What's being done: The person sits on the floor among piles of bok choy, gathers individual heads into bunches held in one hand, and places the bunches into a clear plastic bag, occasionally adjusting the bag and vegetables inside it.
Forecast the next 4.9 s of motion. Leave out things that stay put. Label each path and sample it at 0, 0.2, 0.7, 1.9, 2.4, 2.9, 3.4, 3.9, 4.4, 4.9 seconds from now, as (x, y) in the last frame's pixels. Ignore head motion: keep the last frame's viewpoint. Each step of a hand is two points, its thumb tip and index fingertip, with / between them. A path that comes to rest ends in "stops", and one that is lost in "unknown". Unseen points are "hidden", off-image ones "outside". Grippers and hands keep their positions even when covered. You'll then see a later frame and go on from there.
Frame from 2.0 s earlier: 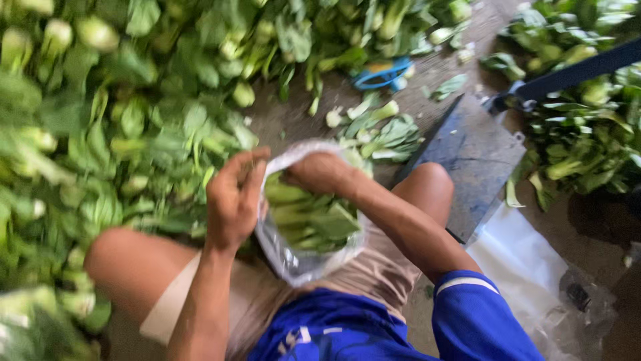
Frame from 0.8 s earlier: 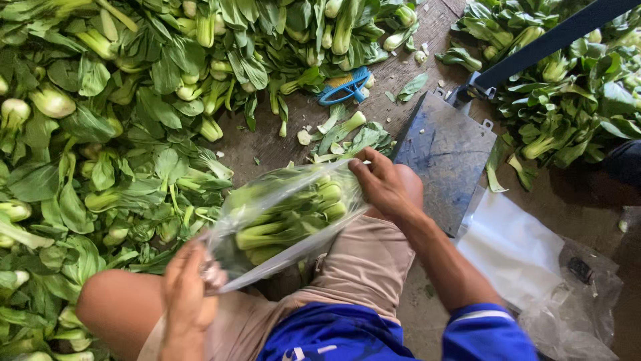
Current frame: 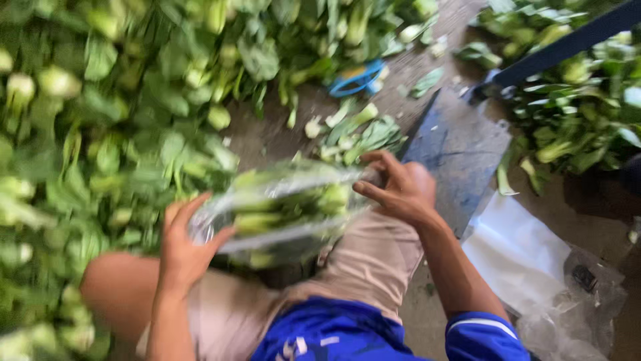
clear plastic bag of bok choy: (288, 211) (297, 205) (304, 191) stops
bunch of bok choy heads: hidden hidden hidden (45, 254) (28, 249) (36, 238) (21, 274) (7, 279) (47, 268) (66, 255)
large bok choy head: hidden hidden hidden hidden (157, 167) (150, 146) hidden hidden hidden hidden
left hand: (227, 225)/(207, 194) (225, 189)/(221, 180) (203, 172)/(201, 160) (59, 225)/(42, 228) (33, 229)/(24, 234) (37, 216)/(28, 229) (13, 252)/(0, 269) (9, 255)/outside (45, 247)/(18, 262) (82, 227)/(48, 239)
right hand: (363, 181)/(371, 157) (331, 227)/(329, 201) (269, 172)/(269, 162) (112, 198)/(94, 190) (170, 169)/(137, 157) (170, 163)/(141, 115) (90, 63)/(71, 55) (188, 211)/(173, 211) (125, 157)/(94, 145) (121, 167)/(98, 145)

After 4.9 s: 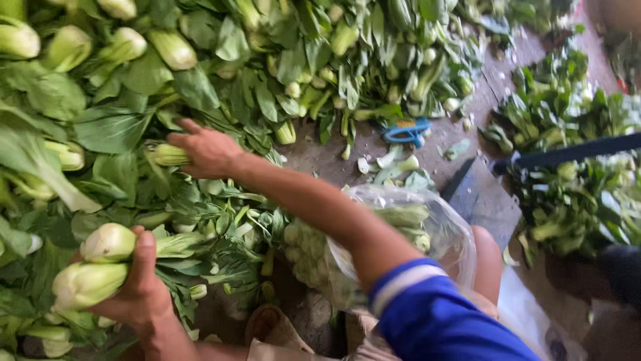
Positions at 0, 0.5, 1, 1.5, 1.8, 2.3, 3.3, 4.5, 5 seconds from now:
bunch of bok choy heads: (110, 266) (166, 216) (178, 205) (189, 198) (148, 214) (172, 208) (170, 205) (225, 233) (134, 247)
left hand: (142, 233)/(89, 241) (203, 207)/(169, 190) (230, 220)/(161, 172) (232, 205)/(148, 184) (192, 202)/(115, 192) (220, 213)/(121, 183) (218, 217)/(145, 177) (251, 285)/(209, 200) (161, 251)/(107, 213)
right hand: (183, 169)/(164, 139) (241, 178)/(214, 136) (218, 186)/(206, 138) (213, 187)/(204, 157) (215, 169)/(213, 137) (216, 213)/(209, 153) (194, 190)/(136, 149) (105, 244)/(75, 234) (145, 180)/(113, 147)

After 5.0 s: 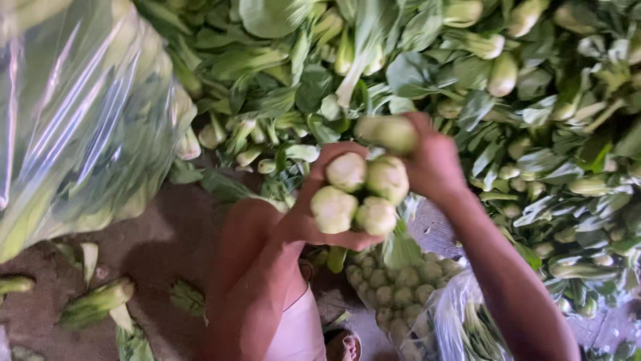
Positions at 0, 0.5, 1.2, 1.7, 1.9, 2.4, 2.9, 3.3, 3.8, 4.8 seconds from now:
clear plastic bag of bok choy: (441, 306) (441, 306) (441, 306) (441, 306) (441, 306) (441, 306) (441, 306) (441, 306) (402, 353) (400, 336)
bunch of bok choy heads: (359, 196) (396, 209) (235, 143) (255, 145) (263, 143) (280, 164) (422, 276) (368, 317) outside (416, 358)
left hand: (376, 221)/(367, 157) (396, 226)/(389, 172) (244, 159)/(252, 120) (277, 170)/(266, 132) (286, 173)/(282, 133) (294, 163)/(286, 128) (394, 295)/(393, 256) (317, 337)/(320, 291) outside outside/(443, 360)
right hand: (383, 152)/(396, 116) (425, 256)/(473, 169) (339, 175)/(334, 163) (359, 214)/(351, 194) (323, 160)/(335, 123) (400, 210)/(412, 186) (491, 337)/(522, 288) outside outside outside

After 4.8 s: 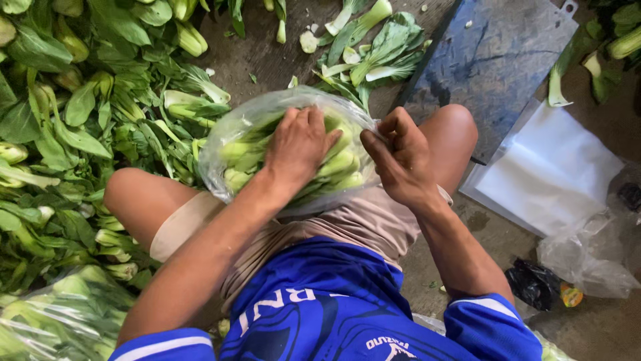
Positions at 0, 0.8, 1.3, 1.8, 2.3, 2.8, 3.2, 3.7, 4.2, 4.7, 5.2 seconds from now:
clear plastic bag of bok choy: (290, 150) (278, 149) (264, 159) (262, 152) (257, 152) (275, 157) (293, 162) (307, 135) (319, 106) stops
bunch of bok choy heads: (290, 155) (281, 153) (259, 168) (243, 157) (233, 158) (265, 165) (298, 161) (308, 136) (318, 128) hidden hidden
bunch of small bok choy heads: hidden hidden hidden hidden hidden hidden hidden hidden hidden (194, 166) (136, 220)
left hand: (339, 136)/(317, 121) (344, 134)/(330, 101) (319, 196)/(324, 178) (313, 205)/(305, 191) (309, 199)/(307, 191) (321, 185)/(313, 135) (237, 178)/(232, 171) (213, 149)/(206, 136) (67, 187)/(62, 173) (198, 166)/(191, 159) (155, 211)/(151, 199)
right hand: (368, 133)/(384, 139) (360, 144)/(379, 133) (302, 235)/(302, 242) (296, 244)/(303, 249) (266, 275)/(275, 276) (322, 253)/(342, 258) (351, 136)/(352, 127) (361, 136)/(368, 127) (207, 211)/(199, 207) (195, 105)/(191, 87) (174, 219)/(150, 202)

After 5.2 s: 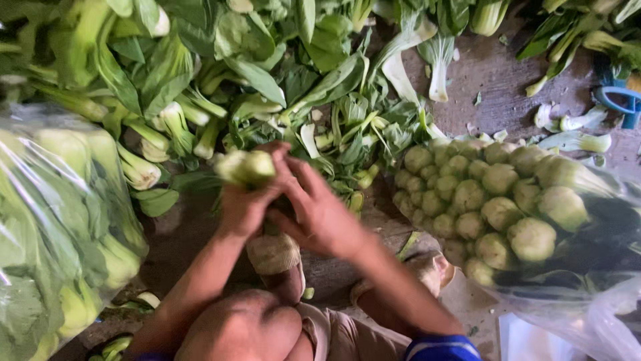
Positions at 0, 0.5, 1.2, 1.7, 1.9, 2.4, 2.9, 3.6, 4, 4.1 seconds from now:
bunch of small bok choy heads: (245, 168) (264, 179) (299, 214) (195, 183) (205, 177) (261, 187) (240, 181) (211, 214) (163, 216) (166, 205)
heap of loose bok choy leaves: (351, 145) (341, 176) (347, 257) stops
left hand: (284, 180)/(277, 154) (263, 174)/(267, 163) (318, 233)/(316, 214) (231, 188)/(204, 148) (219, 186)/(199, 154) (278, 199)/(243, 164) (270, 207)/(249, 153) (249, 227)/(233, 199) (206, 216)/(170, 183) (215, 205)/(167, 174)
right hand: (294, 204)/(290, 166) (315, 161)/(333, 104) (281, 170)/(291, 137) (312, 125)/(311, 86) (271, 112)/(265, 69) (294, 191)/(269, 183) (229, 204)/(233, 133) (241, 104)/(231, 75) (209, 152)/(191, 129) (233, 135)/(245, 97)

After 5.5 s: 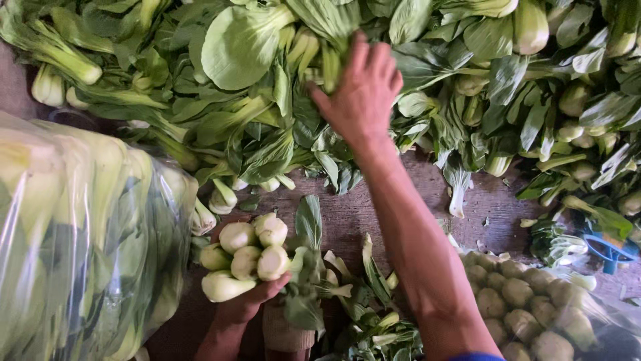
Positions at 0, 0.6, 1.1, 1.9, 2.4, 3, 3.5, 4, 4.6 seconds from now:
bunch of small bok choy heads: (246, 257) (289, 254) (292, 255) (268, 253) (296, 286) (313, 309) (285, 275) (394, 283) outside
leafy bok choy head: hidden hidden (268, 86) (268, 86) (375, 110) hidden hidden hidden hidden
left hand: (271, 271)/(278, 248) (298, 259)/(304, 228) (312, 262)/(313, 226) (277, 265)/(286, 235) (282, 295)/(306, 264) (296, 313)/(322, 275) (268, 291)/(292, 251) (347, 268)/(354, 214) outside
right hand: (326, 83)/(367, 41) (375, 282)/(365, 223) (401, 239)/(402, 189) (257, 142)/(220, 119) (347, 157)/(364, 127) (259, 190)/(262, 168) (382, 252)/(377, 221) outside/(508, 306) outside

